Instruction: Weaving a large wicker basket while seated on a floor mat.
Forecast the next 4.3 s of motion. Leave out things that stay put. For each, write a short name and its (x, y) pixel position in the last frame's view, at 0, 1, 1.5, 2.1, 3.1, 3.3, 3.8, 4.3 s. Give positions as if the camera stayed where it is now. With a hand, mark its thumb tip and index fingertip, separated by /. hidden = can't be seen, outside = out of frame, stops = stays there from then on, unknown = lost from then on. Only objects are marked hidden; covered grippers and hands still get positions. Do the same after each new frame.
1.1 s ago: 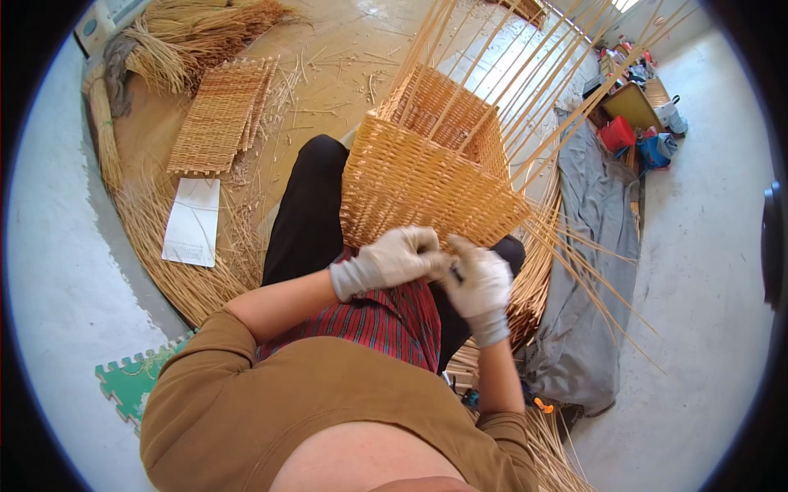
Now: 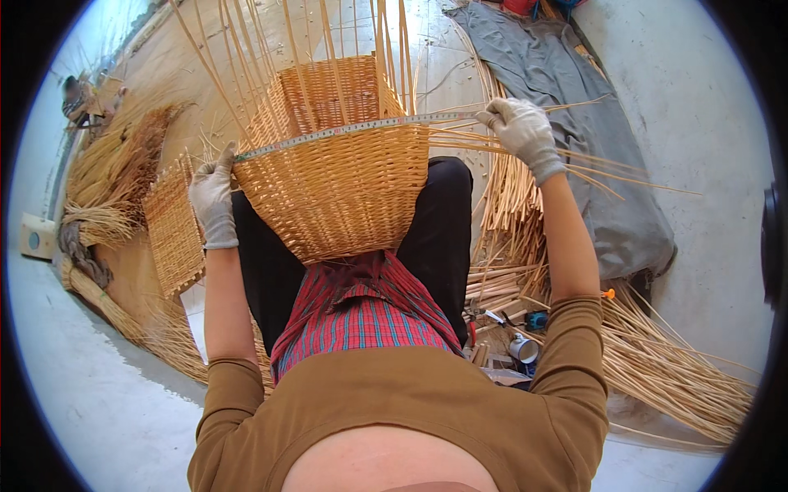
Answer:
unfinished wicker basket: (335, 160) (297, 187) (359, 176) (292, 171) (300, 170) (311, 163) (307, 162) (306, 167)
left hand: (228, 148)/(229, 168) (337, 179)/(318, 142) (365, 151)/(324, 100) (217, 203)/(191, 198) (357, 139)/(341, 99) (328, 179)/(317, 141) (271, 180)/(247, 145) (269, 188)/(240, 157)
right hand: (477, 117)/(493, 115) (417, 220)/(415, 211) (425, 211)/(427, 230) (344, 162)/(343, 143) (352, 113)/(358, 94) (365, 110)/(365, 84) (271, 168)/(256, 135) (266, 182)/(271, 151)

